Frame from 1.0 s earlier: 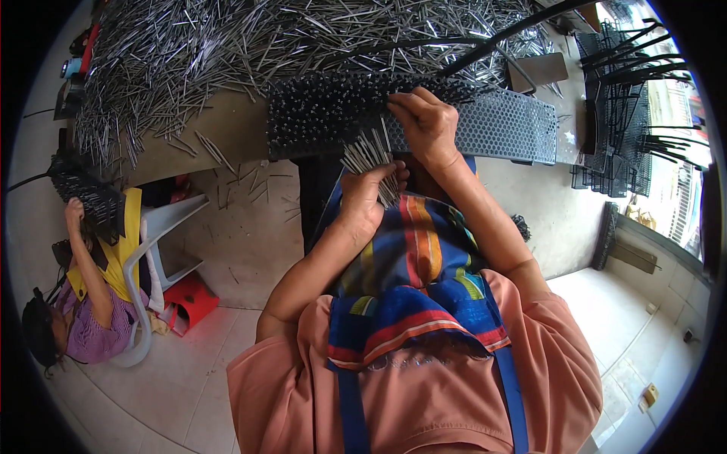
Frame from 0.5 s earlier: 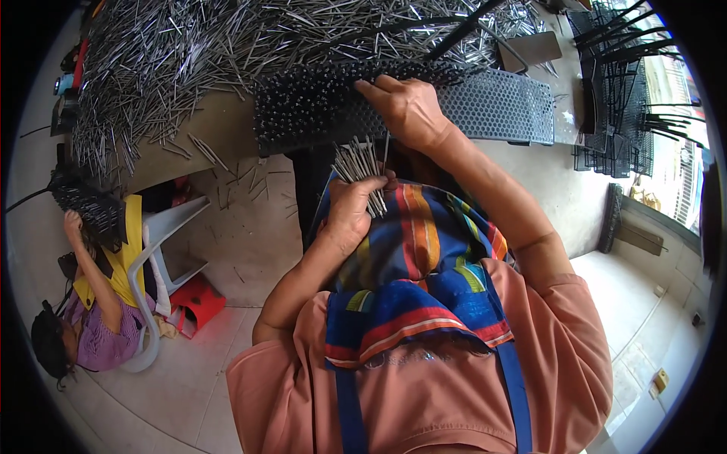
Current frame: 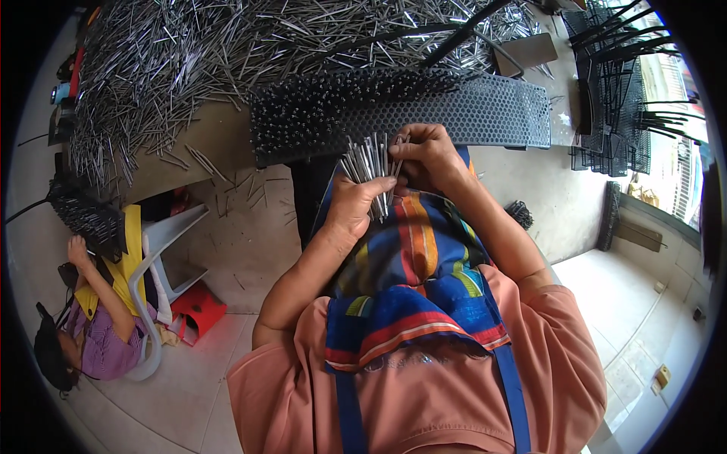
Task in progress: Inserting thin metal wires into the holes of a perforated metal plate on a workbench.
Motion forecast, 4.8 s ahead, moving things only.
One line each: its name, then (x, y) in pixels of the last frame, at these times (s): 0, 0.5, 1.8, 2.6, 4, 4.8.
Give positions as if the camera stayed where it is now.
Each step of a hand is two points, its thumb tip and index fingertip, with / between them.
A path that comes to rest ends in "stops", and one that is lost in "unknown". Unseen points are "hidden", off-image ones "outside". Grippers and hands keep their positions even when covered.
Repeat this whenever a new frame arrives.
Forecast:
thin metal wire: hidden hidden hidden hidden (410, 164) (409, 105)
left hand: (393, 180)/(393, 161) (392, 182)/(389, 169) (395, 183)/(392, 165) (395, 179)/(395, 164) (407, 186)/(408, 170) (400, 178)/(397, 164)
right hand: (392, 151)/(394, 152) (406, 101)/(407, 94) (392, 149)/(385, 141) (391, 100)/(390, 91) (405, 149)/(405, 147) (420, 117)/(422, 108)

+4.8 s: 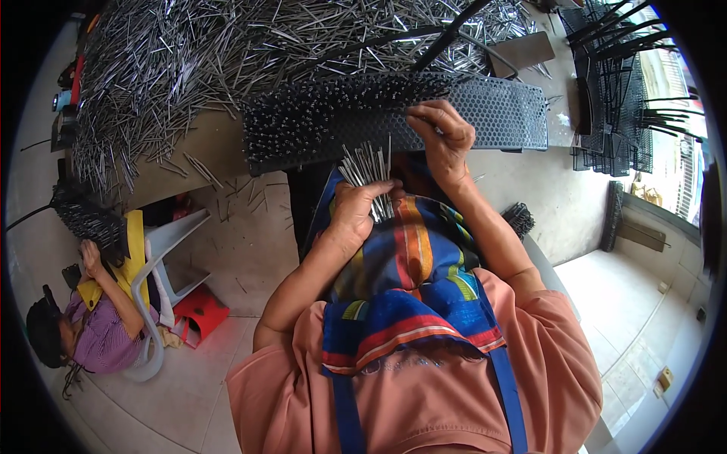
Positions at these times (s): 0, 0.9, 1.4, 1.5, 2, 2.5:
thin metal wire: hidden (392, 161) (404, 156) (428, 116) hidden hidden
right hand: (411, 122)/(413, 113) (393, 101)/(392, 90) (411, 132)/(410, 130) (424, 112)/(425, 109) (426, 96)/(427, 90) (417, 103)/(418, 92)

